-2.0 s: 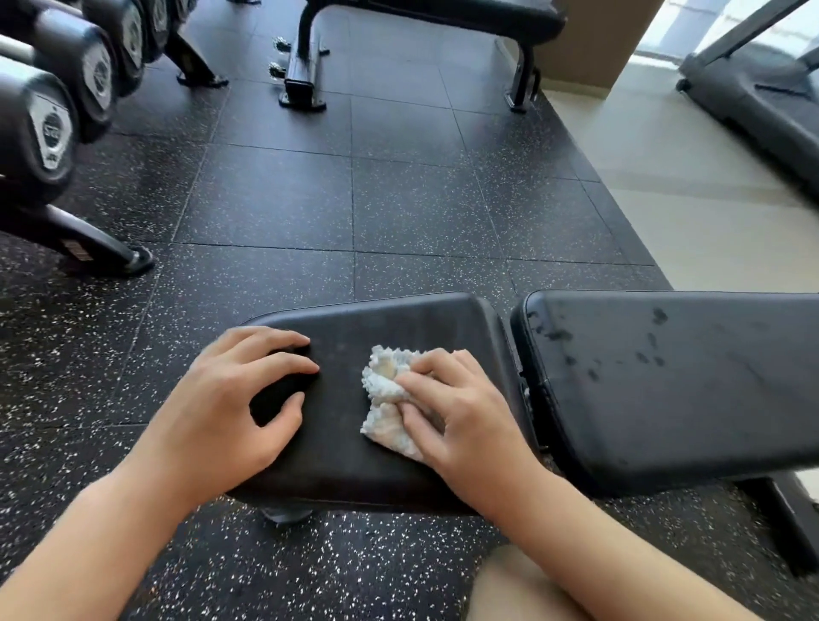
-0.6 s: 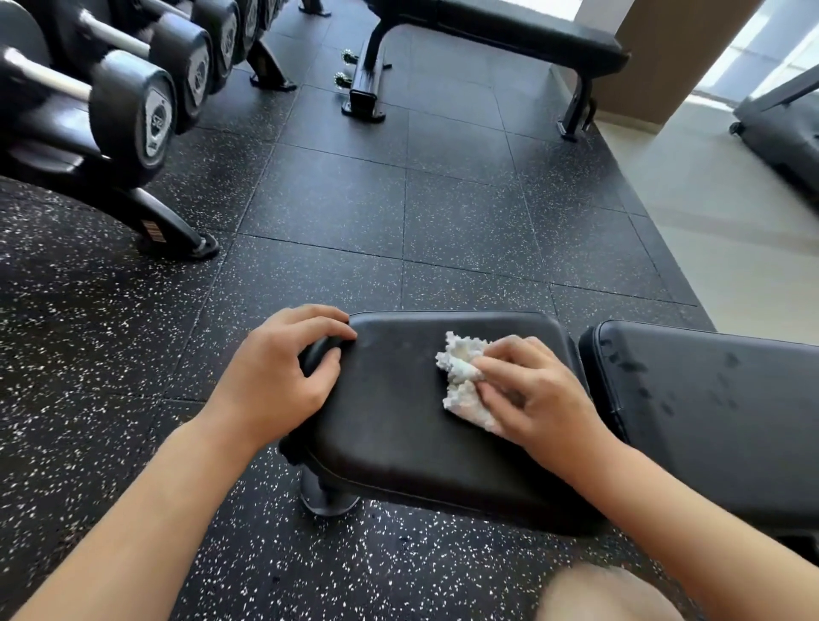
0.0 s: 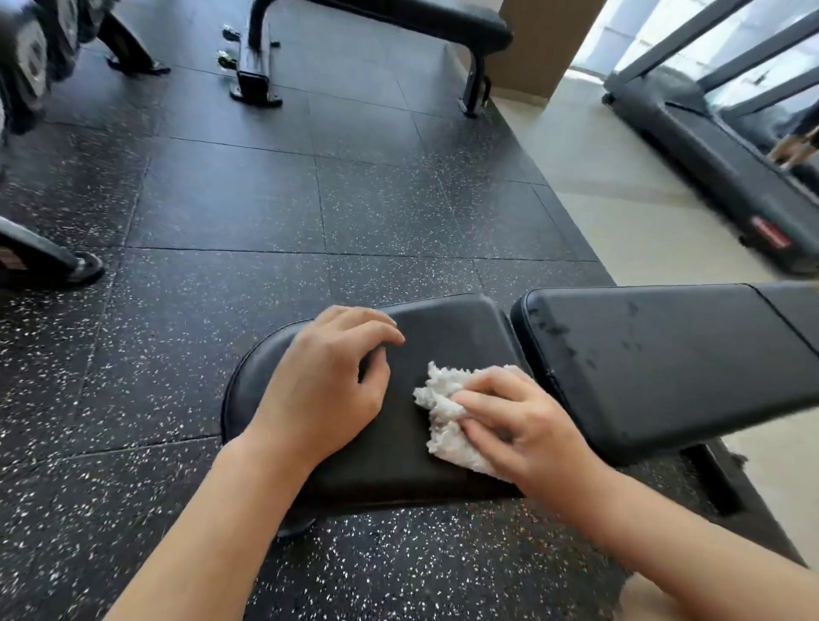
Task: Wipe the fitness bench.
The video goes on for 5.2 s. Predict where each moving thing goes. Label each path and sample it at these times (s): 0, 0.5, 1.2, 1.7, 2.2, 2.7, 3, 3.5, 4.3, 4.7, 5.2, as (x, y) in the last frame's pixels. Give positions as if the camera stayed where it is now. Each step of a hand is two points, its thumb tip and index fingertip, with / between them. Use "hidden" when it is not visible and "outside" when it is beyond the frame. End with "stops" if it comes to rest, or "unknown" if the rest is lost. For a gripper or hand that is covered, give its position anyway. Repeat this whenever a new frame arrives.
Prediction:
white cleaning cloth: (453, 416) (438, 308) (450, 307) (485, 429) (376, 398) (360, 355) (324, 453) (300, 424) (469, 305) (525, 456) (475, 362)
left hand: (373, 356)/(396, 347) (419, 377)/(438, 376) (408, 447)/(414, 412) (388, 423)/(391, 399) (328, 419)/(341, 394) (265, 441)/(277, 412) (233, 437)/(249, 425) (263, 449)/(277, 425) (444, 442)/(451, 420) (449, 429)/(459, 413) (446, 430)/(458, 414)
right hand: (461, 415)/(452, 409) (441, 299)/(437, 297) (457, 300)/(452, 307) (495, 432)/(484, 426) (388, 397)/(388, 397) (367, 350)/(365, 349) (333, 456)/(331, 455) (307, 426)/(314, 424) (475, 297)/(467, 300) (535, 458)/(524, 451) (483, 358)/(479, 360)

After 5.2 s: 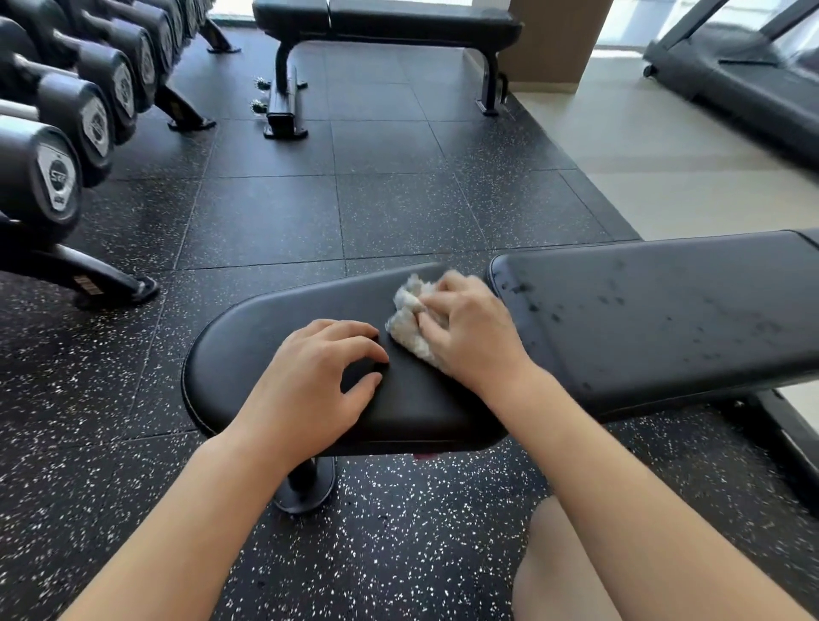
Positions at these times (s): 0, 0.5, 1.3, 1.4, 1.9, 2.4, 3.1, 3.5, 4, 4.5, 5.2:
white cleaning cloth: (416, 319) (395, 297) (318, 321) (257, 331) (403, 389) (548, 385) (545, 344) (530, 287) (582, 383) (519, 277) (528, 350)
left hand: (376, 378)/(387, 363) (316, 376)/(333, 365) (197, 386)/(213, 374) (186, 385)/(201, 369) (321, 380)/(332, 361) (495, 388)/(501, 369) (497, 384)/(503, 364) (497, 382)/(503, 367) (502, 382)/(505, 371) (500, 353)/(498, 355) (493, 348)/(499, 349)
right hand: (421, 313)/(423, 317) (397, 287)/(388, 284) (318, 312)/(321, 316) (258, 323)/(264, 328) (411, 387)/(404, 378) (559, 386)/(553, 374) (556, 340)/(543, 332) (540, 277)/(529, 279) (594, 383)/(584, 382) (530, 265)/(526, 273) (533, 341)/(541, 347)

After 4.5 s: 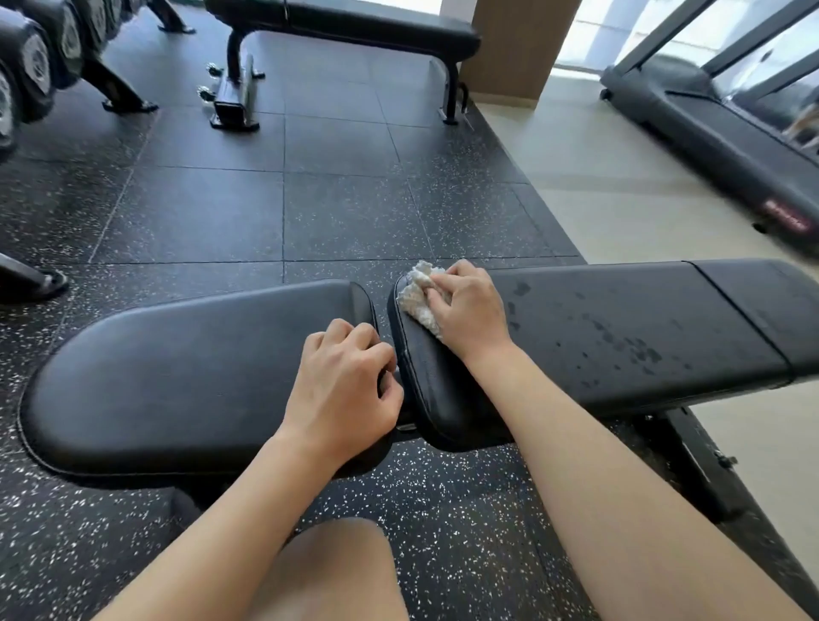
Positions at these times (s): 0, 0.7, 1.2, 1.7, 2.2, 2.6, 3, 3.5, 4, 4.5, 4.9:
white cleaning cloth: (420, 297) (414, 374) (418, 375) (428, 315) (485, 352) (459, 314) (475, 296) (493, 407) (490, 346) (493, 298) (543, 320)
left hand: (384, 378)/(383, 378) (378, 372)/(384, 373) (368, 368)/(379, 373) (377, 375)/(394, 371) (421, 351)/(432, 338) (416, 349)/(429, 337) (417, 352)/(430, 337) stops
right hand: (430, 287)/(428, 294) (418, 366)/(427, 371) (422, 367)/(429, 372) (426, 303)/(416, 298) (490, 347)/(485, 345) (467, 309)/(472, 319) (478, 287)/(479, 297) (496, 402)/(491, 401) (499, 342)/(505, 351) (503, 295)/(507, 309) (550, 317)/(542, 318)

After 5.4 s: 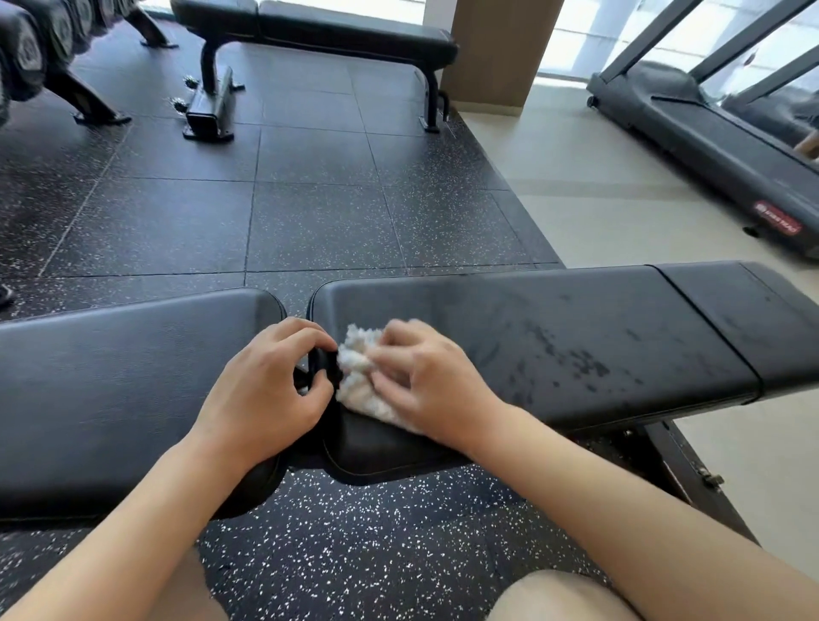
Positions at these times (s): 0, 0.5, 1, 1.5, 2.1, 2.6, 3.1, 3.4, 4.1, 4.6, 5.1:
white cleaning cloth: (365, 375) (422, 291) (429, 285) (387, 324) (381, 394) (414, 368) (428, 302) (404, 399) (431, 396) (353, 354) (361, 331)
left hand: (320, 377)/(335, 357) (322, 377)/(335, 356) (320, 379)/(333, 355) (319, 379)/(332, 356) (319, 381)/(334, 356) (320, 379)/(334, 356) (320, 381)/(336, 357) (321, 378)/(336, 355) (321, 377)/(331, 355) (308, 361)/(316, 358) (306, 355)/(314, 358)
right hand: (374, 375)/(382, 382) (428, 285)/(434, 298) (435, 283)/(437, 297) (393, 324)/(392, 328) (389, 392)/(390, 397) (404, 370)/(413, 341) (427, 294)/(430, 289) (396, 405)/(395, 395) (431, 398)/(425, 386) (343, 360)/(340, 342) (358, 329)/(356, 318)

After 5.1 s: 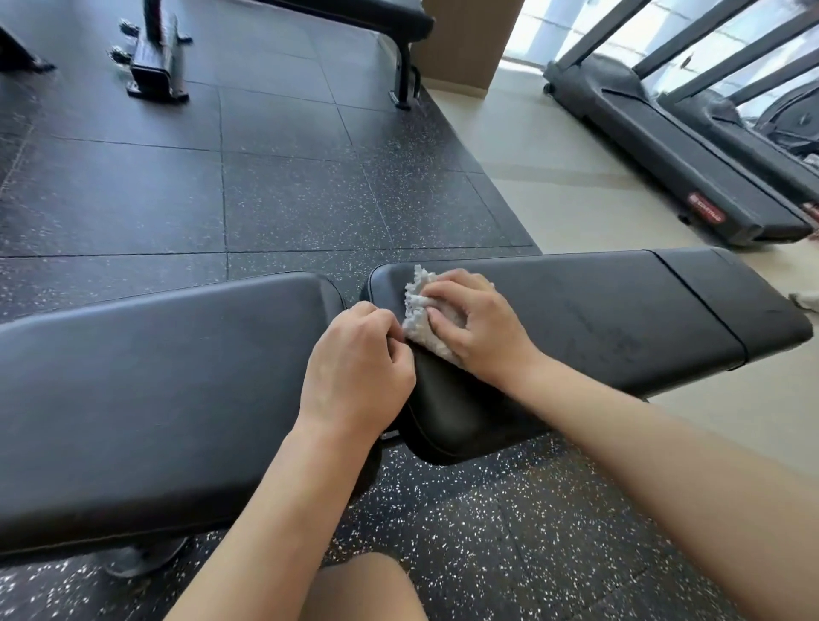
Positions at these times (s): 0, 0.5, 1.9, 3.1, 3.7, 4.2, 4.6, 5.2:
white cleaning cloth: (431, 315) (450, 340) (543, 274) (601, 377) (628, 379) (564, 269) (616, 348) (600, 321)
left hand: (388, 340)/(396, 343) (389, 348)/(405, 348) (522, 404)/(527, 360) (530, 355)/(531, 329) (558, 342)/(570, 333) (565, 346)/(568, 327) (572, 338)/(569, 317) (571, 337)/(568, 315)
right hand: (429, 313)/(424, 302) (453, 339)/(443, 333) (546, 270)/(534, 270) (601, 379)/(589, 370) (629, 374)/(617, 368) (569, 264)/(559, 260) (621, 341)/(608, 336) (602, 320)/(589, 313)

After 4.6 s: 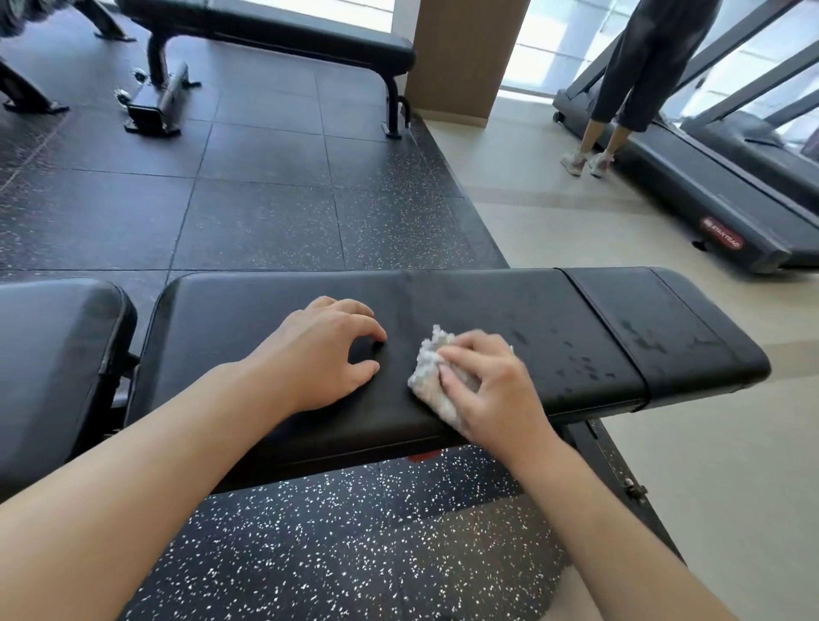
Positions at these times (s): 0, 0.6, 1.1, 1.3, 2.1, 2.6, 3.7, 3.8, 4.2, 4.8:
white cleaning cloth: (439, 375) (432, 343) (404, 285) (416, 349) (443, 324) (455, 323) (491, 327) (523, 319) (480, 402) (503, 396)
left hand: (379, 360)/(389, 336) (379, 359)/(388, 334) (378, 360)/(382, 335) (378, 356)/(378, 327) (365, 345)/(377, 325) (366, 346)/(375, 326) (373, 336)/(389, 329) (389, 351)/(408, 343) (423, 352)/(443, 346) (457, 359)/(476, 355)
right hand: (443, 367)/(435, 360) (431, 341)/(423, 334) (408, 280)/(403, 286) (415, 347)/(407, 339) (444, 313)/(436, 310) (458, 314)/(449, 312) (496, 323)/(485, 318) (524, 310)/(518, 305) (475, 395)/(467, 387) (501, 385)/(493, 379)

